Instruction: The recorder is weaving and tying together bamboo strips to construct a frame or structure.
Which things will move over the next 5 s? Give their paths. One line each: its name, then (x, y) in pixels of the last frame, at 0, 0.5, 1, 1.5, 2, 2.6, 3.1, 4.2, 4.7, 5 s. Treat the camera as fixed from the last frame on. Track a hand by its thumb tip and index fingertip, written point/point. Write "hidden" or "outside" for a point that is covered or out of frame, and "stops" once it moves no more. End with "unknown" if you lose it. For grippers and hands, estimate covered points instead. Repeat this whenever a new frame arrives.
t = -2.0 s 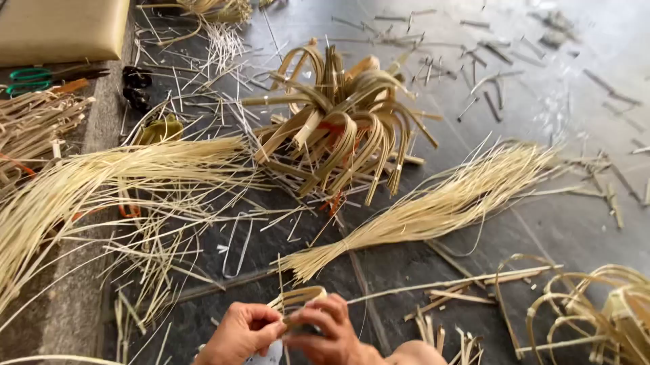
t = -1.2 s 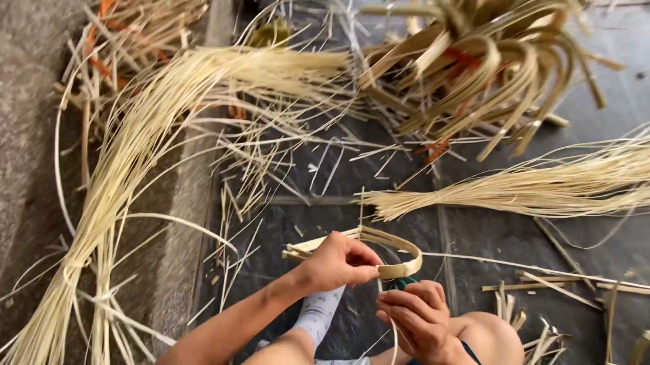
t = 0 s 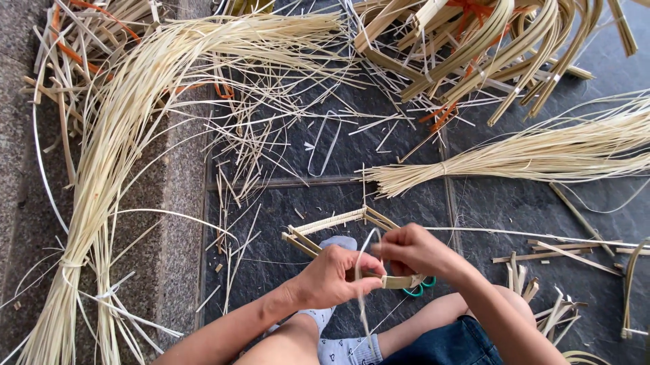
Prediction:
D-shaped bamboo frame: (361, 246) (365, 227) (346, 231) (347, 236) (365, 237) (346, 233) (352, 238) (352, 235) (351, 237) (354, 242)
thin bamboo binding strip: (360, 279) (369, 258) (362, 287) (368, 244) (357, 179) (377, 295) (400, 214) (427, 271) (363, 188) (381, 227)
left hand: (377, 285)/(381, 279) (374, 240)/(378, 241) (374, 250)/(381, 249) (370, 262)/(373, 259) (372, 254)/(373, 257) (374, 255)/(381, 252) (374, 271)/(380, 259) (380, 260)/(389, 255) (376, 269)/(378, 256) (379, 276)/(385, 265)
right hand: (376, 249)/(387, 265) (387, 256)/(383, 251) (379, 244)/(377, 232) (382, 236)/(386, 236) (403, 215)/(414, 222) (379, 252)/(381, 240) (386, 240)/(397, 247) (388, 250)/(388, 237) (388, 238)/(397, 239) (381, 246)/(387, 257)

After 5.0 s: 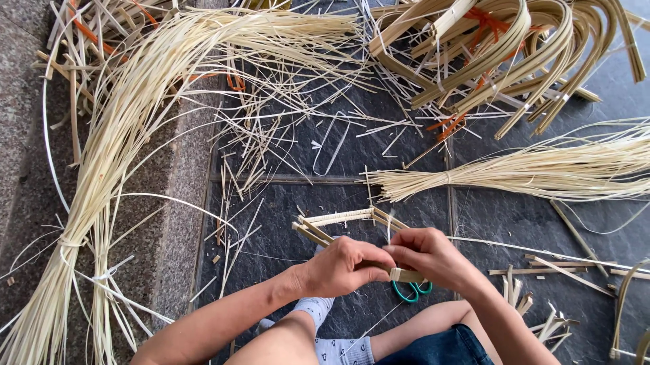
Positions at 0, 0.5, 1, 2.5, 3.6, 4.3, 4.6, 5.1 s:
D-shaped bamboo frame: (364, 243) (378, 228) (360, 234) (368, 247) (474, 275) (398, 251) (425, 262) (431, 265)
thin bamboo binding strip: (390, 231) (383, 269) (403, 214) (420, 207) (441, 238) (395, 226) (405, 220) (383, 234)
left hand: (387, 279)/(393, 269) (391, 241)/(393, 244) (393, 268)/(402, 259) (390, 287)/(402, 265) (379, 275)/(387, 272) (365, 234)/(371, 225) (364, 235)/(374, 224) (365, 234)/(375, 227)
right hand: (389, 250)/(394, 262) (384, 259)/(386, 256) (398, 243)/(404, 232) (406, 242)/(405, 254) (395, 269)/(391, 272) (416, 216)/(417, 219) (428, 212)/(433, 203) (388, 235)/(388, 227)

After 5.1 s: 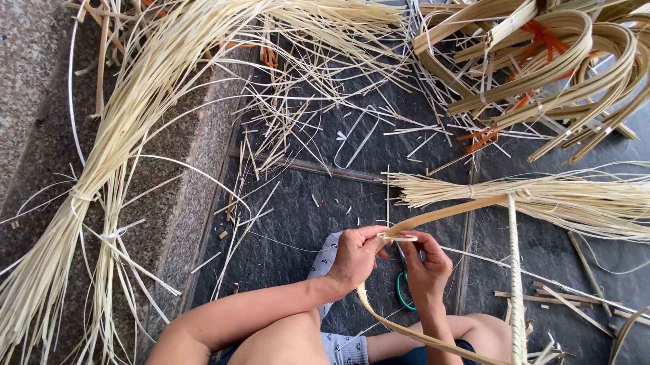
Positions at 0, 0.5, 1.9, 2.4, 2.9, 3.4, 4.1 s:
D-shaped bamboo frame: (447, 279) (447, 279) (444, 283) (439, 286) (433, 283) (415, 273) (426, 320)
thin bamboo binding strip: (400, 238) (403, 240) (396, 245) (385, 247) (378, 236) (374, 226) hidden
left hand: (383, 236)/(394, 230) (384, 237)/(395, 233) (381, 242)/(393, 240) (379, 239)/(389, 238) (374, 236)/(382, 233) (372, 234)/(377, 227) (387, 249)/(394, 243)
right hand: (405, 240)/(406, 233) (403, 239)/(405, 234) (396, 246)/(398, 239) (387, 250)/(388, 243) (378, 246)/(388, 235) (382, 242)/(395, 237) (380, 270)/(375, 264)

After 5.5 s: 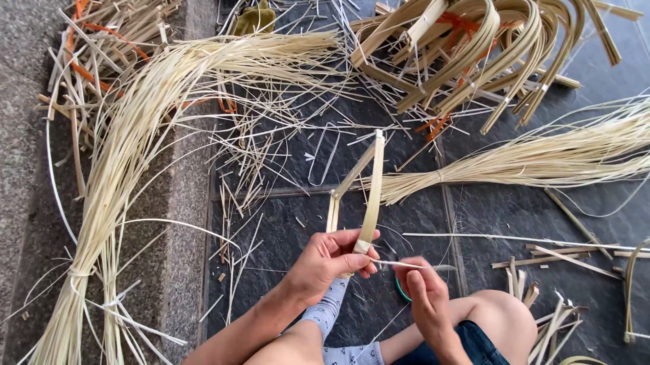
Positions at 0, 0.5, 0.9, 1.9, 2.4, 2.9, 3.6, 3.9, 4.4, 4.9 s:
D-shaped bamboo frame: (361, 203) (381, 202) (366, 191) (325, 174) (346, 176) (331, 179) (333, 184) (335, 184) (375, 183) (406, 256)
thin bamboo binding strip: (398, 265) (366, 277) (373, 287) hidden hidden hidden hidden hidden hidden hidden
green-handled scissors: (404, 284) (404, 284) (404, 284) (370, 283) (388, 284) (384, 285) (377, 276) (386, 281) (397, 260) (407, 256)
left hand: (365, 256)/(376, 231) (371, 259)/(375, 250) (359, 249)/(363, 243) (335, 233)/(334, 212) (344, 243)/(346, 222) (338, 234)/(338, 212) (338, 238)/(337, 216) (335, 236)/(333, 213) (342, 263)/(350, 244) (367, 285)/(389, 290)
right hand: (411, 269)/(399, 276) (372, 285)/(377, 306) (390, 280)/(393, 303) (355, 283)/(372, 266) (371, 293)/(386, 265) (365, 290)/(386, 267) (357, 283)/(383, 262) (368, 277)/(384, 269) (399, 256)/(403, 246) (429, 239)/(418, 239)

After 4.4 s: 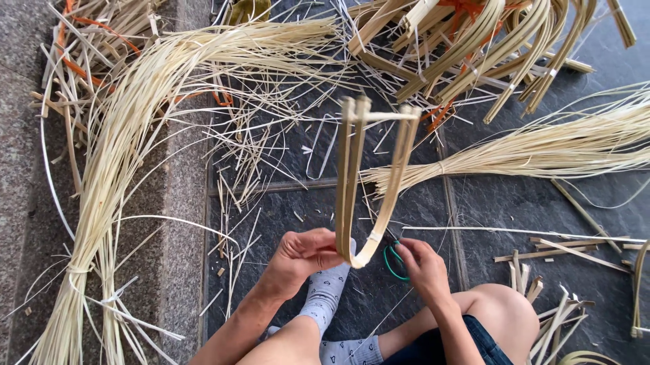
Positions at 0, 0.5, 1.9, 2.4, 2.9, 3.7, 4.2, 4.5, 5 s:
D-shaped bamboo frame: (373, 177) (404, 251) (386, 240) (353, 244) (347, 243) (411, 254) (410, 256) (410, 253) (498, 235)
left hand: (338, 260)/(347, 240) (363, 283)/(385, 288) (322, 205)/(322, 182) (306, 191)/(307, 174) (310, 193)/(310, 178) (387, 270)/(391, 246) (391, 279)/(396, 253) (395, 272)/(402, 247) (315, 215)/(312, 188)
right hand: (400, 249)/(404, 239) (430, 233)/(419, 233) (411, 258)/(417, 255) (367, 291)/(382, 293) (365, 286)/(378, 287) (416, 253)/(408, 248) (411, 250)/(404, 245) (416, 251)/(405, 249) (543, 275)/(524, 273)

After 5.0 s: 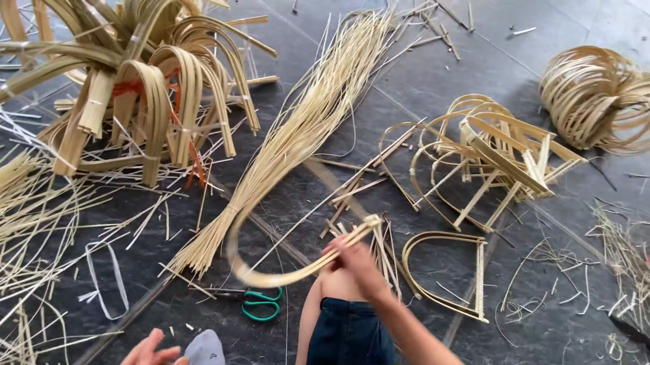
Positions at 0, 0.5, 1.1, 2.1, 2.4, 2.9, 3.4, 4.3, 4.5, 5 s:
D-shaped bamboo frame: (300, 238) (500, 154) (500, 154) hidden hidden hidden hidden hidden hidden hidden
D-shaped bamboo frame: (445, 274) (445, 274) (448, 264) outside outside outside outside outside outside outside
left hand: (176, 352)/(150, 333) (177, 356)/(154, 333) (190, 355)/(169, 329) outside/(119, 349) outside outside outside outside outside outside
right hand: (338, 241)/(330, 249) (444, 231)/(444, 236) (434, 283)/(435, 276) (241, 354)/(228, 348) (201, 350)/(187, 314) (219, 322)/(213, 316) (228, 325)/(222, 316) outside/(176, 357) outside/(162, 357) (273, 311)/(267, 295)

